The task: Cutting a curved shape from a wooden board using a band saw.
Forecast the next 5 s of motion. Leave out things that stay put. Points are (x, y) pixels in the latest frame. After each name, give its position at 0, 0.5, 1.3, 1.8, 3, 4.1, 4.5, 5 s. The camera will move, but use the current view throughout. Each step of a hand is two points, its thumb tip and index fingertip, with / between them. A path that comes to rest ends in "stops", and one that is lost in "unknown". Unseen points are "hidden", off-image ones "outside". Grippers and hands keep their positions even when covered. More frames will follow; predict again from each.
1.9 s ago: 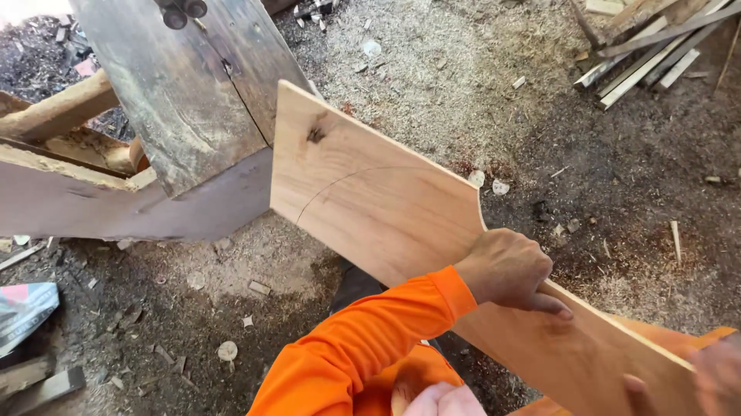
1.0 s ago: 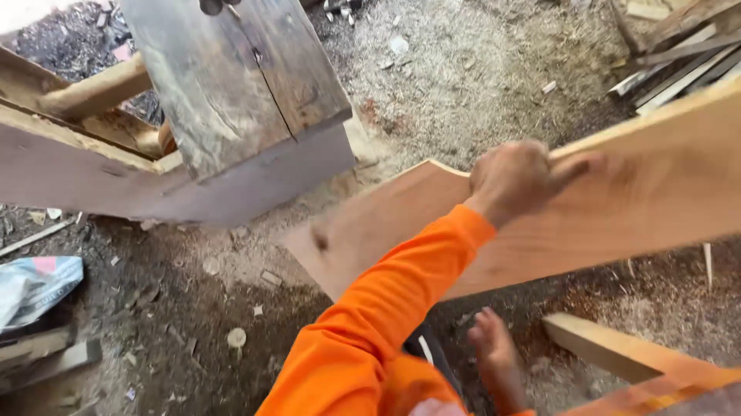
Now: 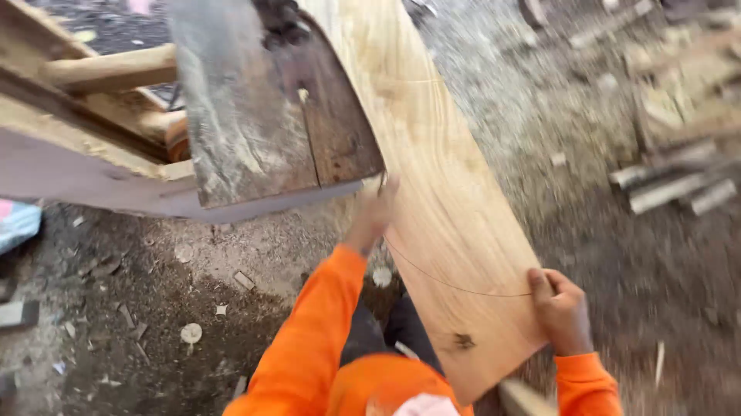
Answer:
wooden board with curved pencil line: (428, 162) (355, 108) (371, 141) (372, 150) (371, 141) (373, 145) stops
left hand: (396, 188)/(375, 181) (402, 260)/(342, 228) (384, 263)/(334, 227) (378, 258)/(328, 220) stops
right hand: (532, 273)/(537, 273) (425, 163)/(434, 151) (429, 175)/(444, 143) (423, 168)/(438, 138) (423, 170)/(439, 140) (424, 171)/(439, 142) stops

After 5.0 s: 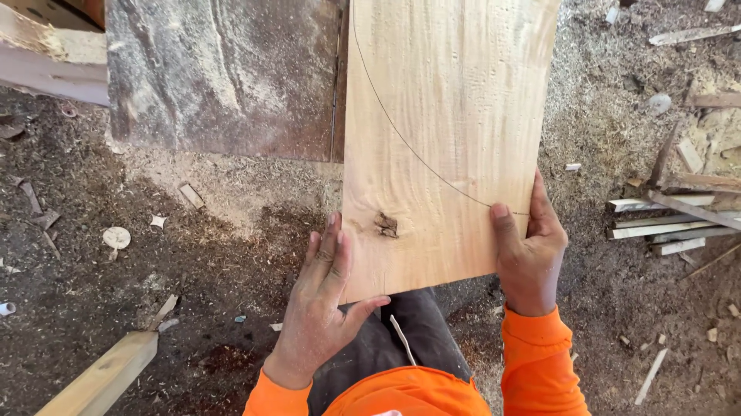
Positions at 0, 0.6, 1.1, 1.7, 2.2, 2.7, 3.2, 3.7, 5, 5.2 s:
wooden board with curved pencil line: (443, 136) (442, 137) (443, 138) (444, 137) (447, 137) (441, 133) (446, 130) (439, 129) (445, 122) (441, 119)
left hand: (388, 300)/(342, 226) (384, 300)/(339, 227) (383, 298)/(339, 223) (380, 302)/(339, 224) (378, 298)/(337, 219) (379, 295)/(336, 218) (379, 292)/(339, 213) (378, 286)/(335, 207) (346, 223)/(331, 179) (346, 223)/(332, 179)
right hand: (497, 202)/(531, 165) (492, 211)/(533, 167) (493, 209)/(525, 170) (483, 210)/(496, 185) (484, 206)/(497, 184) (481, 204)/(496, 184) (483, 201)/(496, 179) (480, 194)/(494, 173) (483, 186)/(495, 171) (481, 183)/(494, 166)

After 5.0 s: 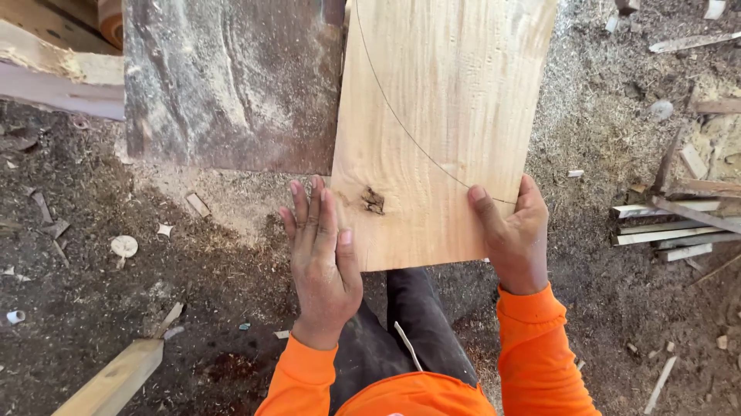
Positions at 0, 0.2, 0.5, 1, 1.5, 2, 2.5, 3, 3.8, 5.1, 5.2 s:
wooden board with curved pencil line: (434, 124) (431, 121) (429, 120) (428, 118) (430, 118) (430, 118) (430, 117) (432, 121) (425, 129) (427, 106) (425, 106)
left hand: (342, 227)/(325, 184) (342, 226)/(326, 184) (341, 228)/(325, 185) (339, 226)/(324, 184) (335, 224)/(321, 182) (331, 221)/(318, 178) (324, 224)/(315, 182) (321, 220)/(313, 178) (318, 208)/(308, 173) (307, 194)/(308, 160) (307, 193)/(306, 159)
right hand: (475, 185)/(488, 169) (473, 182)/(486, 165) (473, 180)/(484, 161) (473, 158)/(484, 134) (470, 160)/(483, 137) (470, 161)/(483, 139) (467, 170)/(482, 149) (468, 171)/(482, 150) (465, 172)/(475, 151) (516, 43)/(500, 46) (515, 45)/(498, 49)

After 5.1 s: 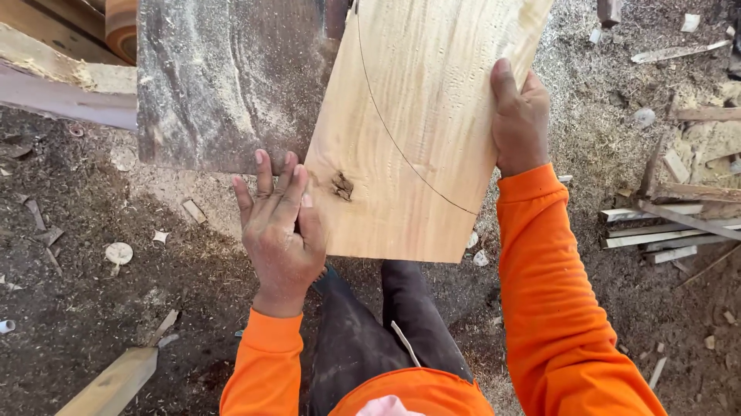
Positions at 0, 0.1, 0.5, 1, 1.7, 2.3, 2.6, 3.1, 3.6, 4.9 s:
wooden board with curved pencil line: (419, 119) (418, 119) (434, 107) (425, 125) (426, 126) (421, 124) (420, 122) (421, 124) (421, 125) (415, 122)
left hand: (303, 198)/(305, 166) (302, 197)/(303, 164) (304, 194)/(304, 161) (308, 186)/(313, 151) (306, 177)/(312, 147) (308, 175)/(309, 145) (307, 173)/(309, 142) (305, 171)/(306, 141) (301, 165)/(305, 138) (305, 145)/(299, 119)
right hand: (504, 63)/(490, 65) (503, 65)/(489, 68) (509, 70)/(506, 77) (519, 65)/(504, 65) (520, 74)/(507, 72) (519, 64)/(504, 63) (517, 61)/(504, 56) (517, 58)/(502, 54) (519, 64)/(504, 60) (521, 64)/(506, 59)

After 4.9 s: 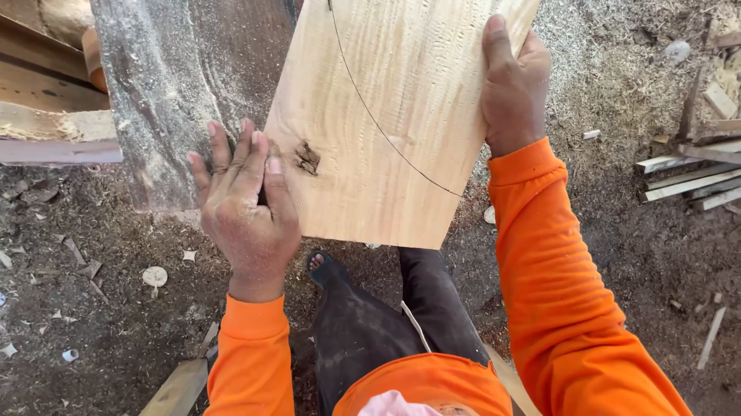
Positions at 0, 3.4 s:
wooden board with curved pencil line: (388, 110) (375, 99)
left hand: (271, 158)/(262, 131) (267, 120)/(244, 94)
right hand: (497, 19)/(482, 17) outside

